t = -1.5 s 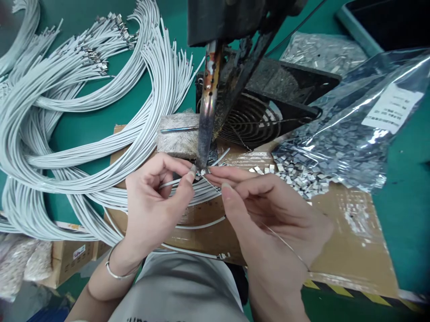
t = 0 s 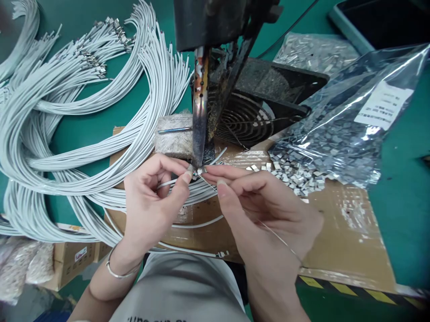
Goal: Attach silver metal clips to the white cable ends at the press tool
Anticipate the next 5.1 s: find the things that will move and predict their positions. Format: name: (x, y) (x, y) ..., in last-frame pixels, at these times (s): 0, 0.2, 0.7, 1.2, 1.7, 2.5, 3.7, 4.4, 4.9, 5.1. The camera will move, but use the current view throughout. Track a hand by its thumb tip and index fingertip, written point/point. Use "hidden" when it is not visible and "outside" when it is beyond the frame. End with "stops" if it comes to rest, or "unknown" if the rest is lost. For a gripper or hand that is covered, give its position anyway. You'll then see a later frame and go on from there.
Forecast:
thin solder wire: (269, 230) (268, 229) (268, 229) (267, 228) (263, 228) (266, 231) (347, 245) (339, 274) (324, 260) (285, 247)
white cable: (168, 183) (168, 183) (168, 183) (169, 183) (168, 184) (171, 188) (203, 221) stops
white cable: hidden hidden hidden hidden hidden hidden hidden (217, 239) (187, 208) (184, 206)
silver metal clip: (200, 171) (200, 170) (200, 171) (201, 173) (200, 173) (201, 178) (228, 217) (228, 217) (228, 217) hidden
silver metal clip: hidden hidden hidden hidden hidden hidden (265, 208) (257, 208) (255, 211) (228, 221)
left hand: (187, 172)/(187, 180) (189, 173)/(188, 179) (189, 173)/(188, 180) (189, 174)/(190, 180) (187, 175)/(189, 181) (191, 179)/(189, 187) (171, 216)/(174, 213) (207, 245)/(207, 249) (197, 217)/(190, 228) (193, 216)/(187, 227)
right hand: (216, 184)/(224, 201) (215, 184)/(222, 199) (214, 186)/(220, 199) (216, 183)/(221, 198) (212, 183)/(216, 195) (219, 186)/(225, 197) (382, 216)/(283, 208) (257, 204)/(255, 205) (256, 204)/(260, 203) (229, 214)/(232, 218)

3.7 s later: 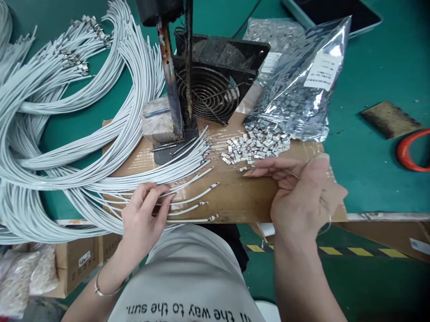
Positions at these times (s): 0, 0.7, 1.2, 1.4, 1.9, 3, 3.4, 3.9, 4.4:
thin solder wire: (302, 182) (302, 209) (288, 197) (256, 190) (222, 192) (228, 198) (213, 203) (245, 189) (232, 201)
white cable: hidden (183, 207) hidden hidden hidden hidden hidden hidden (166, 185)
white cable: hidden (205, 200) (177, 178) (174, 176) (172, 181) (174, 188) (159, 177) (159, 173) (161, 173)
silver metal clip: (243, 169) (237, 170) (234, 170) (210, 178) (183, 184) (184, 183) (175, 179) (204, 171) (187, 181)
left hand: (166, 195)/(169, 191) (198, 206)/(199, 210) (186, 182)/(181, 195) (182, 181)/(179, 194) (187, 189)/(175, 198) (183, 183)/(175, 201) (179, 176)/(174, 186) (182, 176)/(178, 181) (183, 179)/(180, 182)
right hand: (321, 151)/(257, 167) (239, 170)/(237, 171) (236, 168)/(239, 166) (213, 177)/(215, 178) (188, 188)/(180, 183) (186, 184)/(185, 192) (184, 186)/(175, 183) (208, 170)/(207, 170) (192, 184)/(184, 181)

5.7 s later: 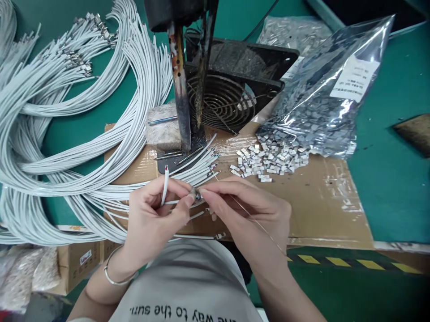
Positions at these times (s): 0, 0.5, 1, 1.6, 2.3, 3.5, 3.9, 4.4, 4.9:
thin solder wire: (251, 216) (251, 216) (235, 180) (254, 226) (250, 212) (244, 197) (242, 192) stops
white cable: (172, 202) (173, 202) (172, 195) (168, 185) (167, 183) (166, 172) (165, 170) stops
white cable: (165, 187) (165, 186) (165, 180) (162, 169) (162, 167) (160, 154) (158, 150) stops
silver metal clip: (198, 196) (199, 196) (200, 188) (194, 175) (193, 170) (192, 158) (191, 155) stops
left hand: (193, 195)/(190, 203) (193, 198)/(190, 206) (192, 192)/(191, 198) (188, 180)/(187, 184) (187, 177)/(185, 179) (186, 166)/(186, 166) (184, 162)/(184, 163) stops
right hand: (203, 191)/(200, 194) (203, 191)/(199, 194) (236, 183)/(214, 162) (208, 201)/(217, 214) (212, 182)/(219, 196) (213, 168)/(215, 181) (211, 163)/(214, 176) (209, 160)/(212, 174) (209, 165)/(212, 174)

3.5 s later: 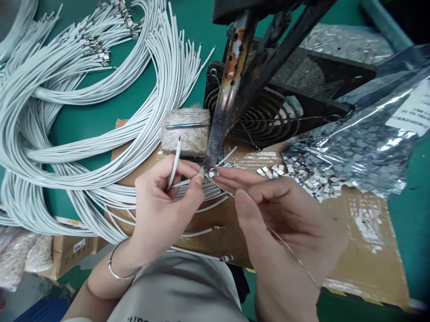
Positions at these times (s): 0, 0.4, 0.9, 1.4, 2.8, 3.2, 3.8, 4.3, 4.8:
right hand: (236, 189)/(240, 207) (235, 184)/(242, 203) (235, 181)/(240, 201) (234, 186)/(239, 200) (234, 183)/(239, 201) (232, 185)/(238, 201) (232, 181)/(238, 200) (229, 187)/(235, 199) (232, 181)/(237, 201)

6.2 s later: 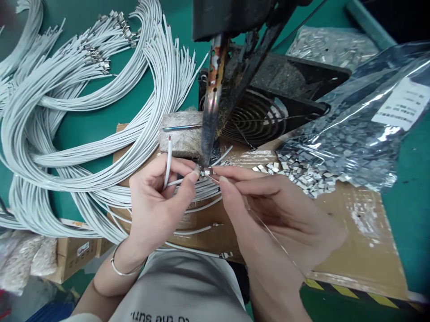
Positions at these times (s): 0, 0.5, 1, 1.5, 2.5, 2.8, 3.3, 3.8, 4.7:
thin solder wire: (264, 225) (265, 228) (263, 225) (264, 226) (382, 278) (348, 282) (287, 249) (285, 252) (322, 278)
white cable: (175, 182) (174, 182) (174, 181) (176, 182) (210, 227) (208, 229) hidden hidden hidden
white cable: (169, 161) (168, 163) (170, 161) (172, 161) (203, 212) (202, 210) (204, 209) (211, 219) (196, 233)
silver metal clip: (206, 172) (207, 172) (207, 171) (208, 171) (225, 227) (225, 228) hidden hidden hidden
silver metal clip: hidden hidden hidden hidden (282, 199) (273, 206) (223, 216) (221, 220) (229, 237)
left hand: (197, 171)/(198, 180) (197, 171)/(198, 179) (197, 168)/(196, 176) (198, 168)/(195, 176) (206, 224)/(207, 231) (202, 219)/(202, 213) (205, 211)/(207, 219) (219, 222)/(217, 228) (220, 234)/(214, 241)
right hand: (222, 179)/(226, 191) (222, 179)/(225, 195) (218, 183)/(222, 191) (224, 180)/(227, 193) (285, 199)/(290, 197) (278, 209)/(278, 211) (226, 215)/(225, 217) (222, 213)/(215, 211) (225, 236)/(230, 241)

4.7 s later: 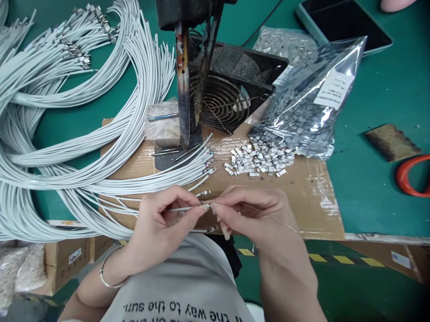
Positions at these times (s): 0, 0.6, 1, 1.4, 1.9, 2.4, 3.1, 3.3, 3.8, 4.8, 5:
thin solder wire: (277, 220) (266, 213) (233, 216) (247, 206) (243, 202) (252, 199) (259, 215) (273, 208) (258, 201) (254, 203) (254, 204)
white cable: (184, 209) (189, 205) (179, 201) (175, 196) (179, 196) (175, 194) (173, 199) (171, 198) (170, 193) stops
silver metal clip: (210, 206) (212, 200) (200, 189) (200, 186) (203, 186) (210, 183) (201, 191) (206, 190) (209, 182) (202, 185) (201, 186)
left hand: (204, 206)/(199, 214) (201, 202)/(199, 208) (198, 186)/(194, 200) (196, 183)/(194, 190) (198, 185)/(197, 190) (193, 182)/(191, 190) (200, 193)/(190, 199) (202, 192)/(191, 197) (190, 182)/(188, 189) (193, 186)/(193, 191) (193, 188)/(193, 192)
right hand: (208, 206)/(212, 209) (211, 200)/(214, 205) (202, 194)/(197, 192) (201, 189)/(198, 182) (203, 185)/(202, 183) (209, 179)/(207, 176) (207, 191)/(194, 188) (215, 185)/(207, 186) (211, 179)/(208, 180) (206, 180)/(200, 177) (206, 182)/(202, 178)

